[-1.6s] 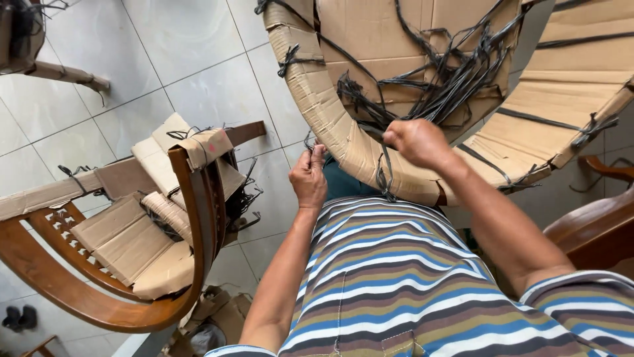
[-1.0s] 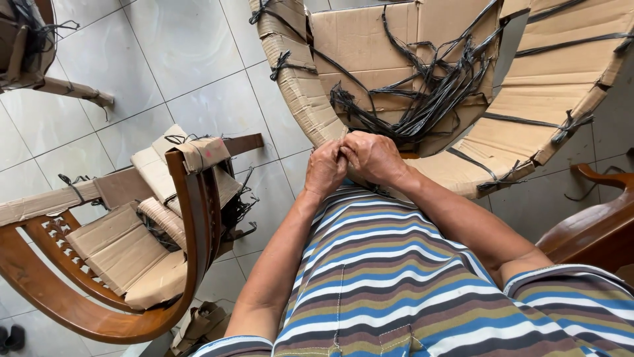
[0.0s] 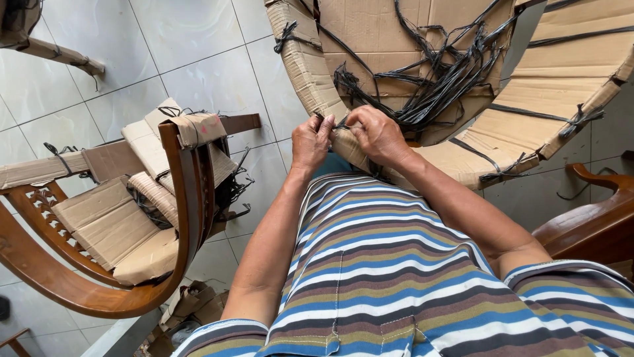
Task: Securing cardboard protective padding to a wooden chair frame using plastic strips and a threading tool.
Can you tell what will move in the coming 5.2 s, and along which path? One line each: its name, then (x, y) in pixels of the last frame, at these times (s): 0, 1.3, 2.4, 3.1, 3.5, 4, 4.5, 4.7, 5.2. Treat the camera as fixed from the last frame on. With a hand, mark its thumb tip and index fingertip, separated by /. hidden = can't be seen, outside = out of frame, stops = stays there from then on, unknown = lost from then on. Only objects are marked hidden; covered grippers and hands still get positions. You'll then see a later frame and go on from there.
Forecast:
black plastic strip: (337, 126) (332, 134) (330, 140) (339, 130) (337, 128) (333, 130) (324, 124) stops
left hand: (333, 116)/(335, 129) (338, 139)/(328, 138) (320, 149)/(323, 159) (323, 130)/(329, 135) (340, 135)/(342, 136) (340, 133)/(341, 132) (330, 126)/(333, 126) (328, 124)/(331, 126) (331, 135)/(313, 108)
right hand: (352, 131)/(348, 124) (334, 132)/(336, 133) (343, 123)/(351, 125) (353, 119)/(360, 122) (338, 111)/(343, 130) (336, 122)/(339, 126) (333, 127)/(328, 121) (335, 130)/(333, 127) (334, 127)/(331, 126)

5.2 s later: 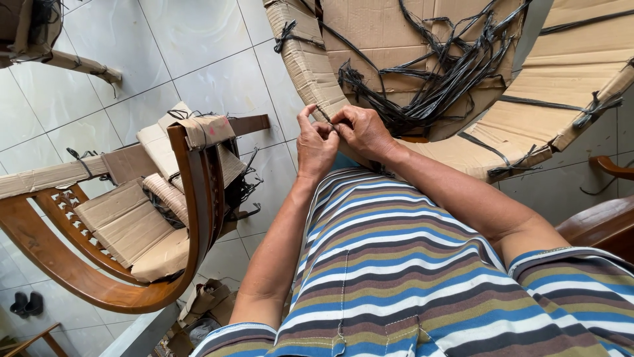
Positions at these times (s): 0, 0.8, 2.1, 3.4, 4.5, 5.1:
black plastic strip: hidden hidden hidden (387, 64) (380, 230) (493, 202)
left hand: (334, 133)/(314, 106) (329, 132)/(323, 114) (319, 123)/(302, 116) (312, 73)/(289, 77) (273, 194)/(288, 204) (343, 175)/(364, 180)
right hand: (336, 125)/(333, 124) (336, 129)/(336, 129) (381, 125)/(373, 124) (392, 69)/(385, 74) (480, 220)/(477, 230) outside

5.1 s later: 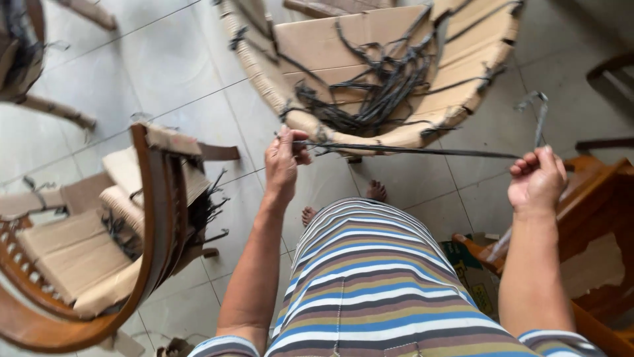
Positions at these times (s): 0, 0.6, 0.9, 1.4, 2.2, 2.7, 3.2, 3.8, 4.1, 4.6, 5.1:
black plastic strip: (421, 151) (412, 128) (431, 142) (380, 67) (431, 109) (452, 98) (388, 94) (380, 138) (355, 144) (372, 135) (372, 135)
left hand: (284, 129)/(305, 137) (387, 104)/(400, 117) (366, 136)/(373, 153) (317, 169)/(321, 174) (354, 184)/(358, 186) (357, 190)/(360, 193) (344, 192)/(348, 206) (374, 126)/(383, 138) (341, 140)/(354, 142) (365, 120)/(374, 127) (368, 147)/(369, 144)
right hand: (541, 148)/(540, 154) (431, 134)/(418, 135) (456, 116)/(454, 123) (394, 71)/(388, 73) (361, 132)/(354, 135) (366, 124)/(370, 129) (416, 75)/(419, 83) (379, 129)/(366, 124) (376, 146)/(355, 137) (372, 154)/(376, 152) (365, 141)/(366, 143)

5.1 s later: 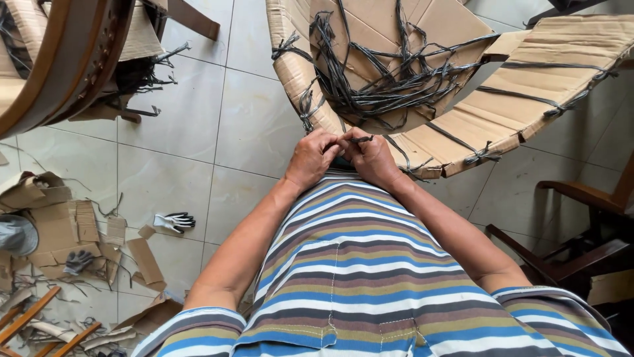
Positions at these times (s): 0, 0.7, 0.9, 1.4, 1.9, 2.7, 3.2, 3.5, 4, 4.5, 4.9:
black plastic strip: (352, 140) (343, 131) (339, 144) (344, 133) (344, 140) (339, 139) (345, 136) (340, 138) (337, 140) (335, 143) (335, 147)
left hand: (340, 146)/(343, 144) (339, 140)/(342, 144) (342, 142)/(348, 142) (343, 135)/(346, 144) (337, 135)/(340, 144) (336, 143)/(335, 152) (344, 136)/(342, 140) (334, 140)/(337, 149) (330, 128)/(336, 142) (323, 130)/(328, 142) (321, 135)/(321, 138)
right hand: (341, 142)/(340, 146) (358, 152)/(357, 144) (345, 150)/(342, 142) (350, 138)/(347, 122) (355, 138)/(358, 137) (342, 141)/(336, 128) (353, 136)/(348, 126) (347, 135)/(341, 125) (342, 143)/(338, 128) (342, 152)/(337, 149) (341, 147)/(342, 146)

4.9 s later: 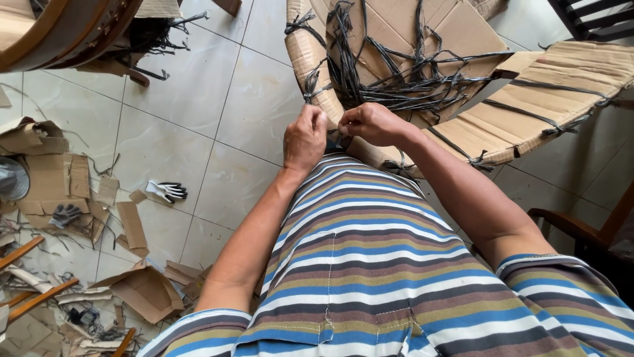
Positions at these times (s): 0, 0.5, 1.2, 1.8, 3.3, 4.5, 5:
black plastic strip: (334, 129) (337, 126) (355, 119) (340, 115) (329, 109) (334, 124) (333, 125)
left hand: (322, 113)/(321, 117) (336, 133)/(332, 141) (345, 118)/(350, 126) (348, 124)/(346, 126) (337, 126)/(326, 99) (338, 131)/(335, 126) (333, 133)/(330, 133)
right hand: (340, 130)/(341, 130) (339, 125)/(340, 122) (384, 115)/(384, 119) (368, 82)/(359, 88) (341, 115)/(341, 111) (339, 121)/(341, 127) (337, 119)/(339, 120)

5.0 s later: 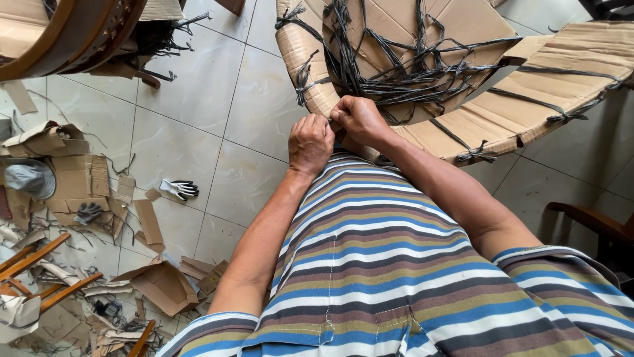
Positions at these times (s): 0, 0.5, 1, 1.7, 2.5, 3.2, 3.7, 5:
black plastic strip: hidden hidden hidden (419, 38) outside (420, 112) (457, 127) (417, 136)
left hand: (327, 128)/(324, 128) (313, 123)/(310, 129) (360, 89)/(350, 93) (344, 78)/(343, 82) (347, 87)/(346, 86) (421, 66)/(431, 82) (365, 45)/(374, 65) (415, 109)/(405, 125)
right hand: (331, 113)/(334, 115) (370, 107)/(366, 106) (380, 136)/(377, 135) (420, 55)/(409, 47) (458, 26)/(457, 24) (427, 130)/(421, 134) (537, 157)/(526, 166) (431, 147)/(425, 149)

